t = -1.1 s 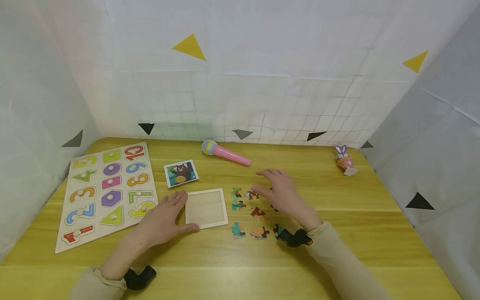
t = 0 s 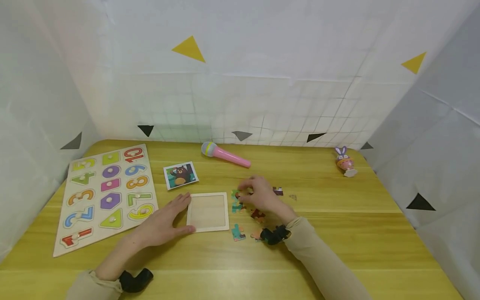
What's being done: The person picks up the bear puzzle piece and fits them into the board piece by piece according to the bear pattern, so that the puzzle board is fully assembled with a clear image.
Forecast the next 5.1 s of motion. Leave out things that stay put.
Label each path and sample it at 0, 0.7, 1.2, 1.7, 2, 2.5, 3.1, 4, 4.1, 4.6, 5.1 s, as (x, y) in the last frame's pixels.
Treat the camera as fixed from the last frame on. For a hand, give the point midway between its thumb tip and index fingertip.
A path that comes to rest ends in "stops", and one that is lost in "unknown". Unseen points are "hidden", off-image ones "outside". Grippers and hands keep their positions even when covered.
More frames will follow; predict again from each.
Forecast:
green corner jigsaw piece: (236, 195) (236, 196) (235, 195) (235, 193) (235, 192) (226, 194) (207, 192) (197, 203) stops
right hand: (243, 194) (244, 195) (244, 193) (244, 191) (243, 189) (235, 191) (215, 190) (205, 201) stops

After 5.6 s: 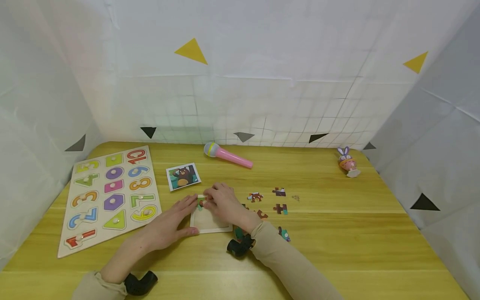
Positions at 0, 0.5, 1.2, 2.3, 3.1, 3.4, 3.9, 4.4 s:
right hand: (208, 201) (208, 201) (208, 200) (244, 191) (263, 190) (263, 194) (262, 196) (261, 197)

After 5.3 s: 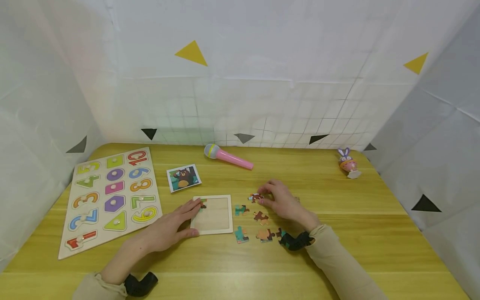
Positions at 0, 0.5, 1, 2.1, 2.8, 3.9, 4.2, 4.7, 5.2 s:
brown bear-face jigsaw piece: (256, 197) (256, 194) (256, 192) (239, 195) (220, 195) (209, 203) stops
right hand: (263, 198) (264, 194) (263, 193) (245, 196) (227, 196) (217, 203) stops

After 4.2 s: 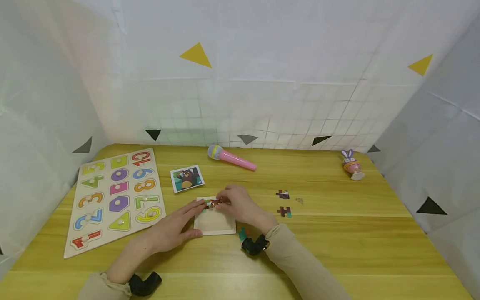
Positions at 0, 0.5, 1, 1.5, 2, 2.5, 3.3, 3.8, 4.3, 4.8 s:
right hand: (220, 204) (221, 204) (221, 204) (222, 203) (223, 202) (225, 200) (225, 200) (238, 191) (265, 187) (288, 190)

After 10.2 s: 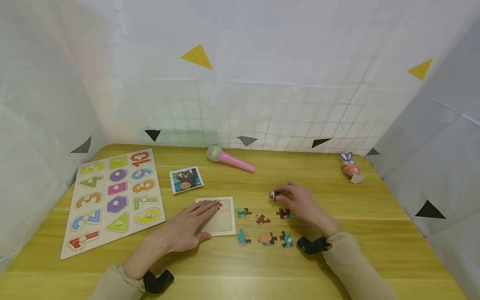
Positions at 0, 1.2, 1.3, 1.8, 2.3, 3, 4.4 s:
dark purple corner jigsaw piece: (275, 196) (226, 193) (226, 195) (225, 203) stops
right hand: (280, 194) (232, 193) (231, 195) (231, 203) (230, 205) (229, 204) (243, 202)

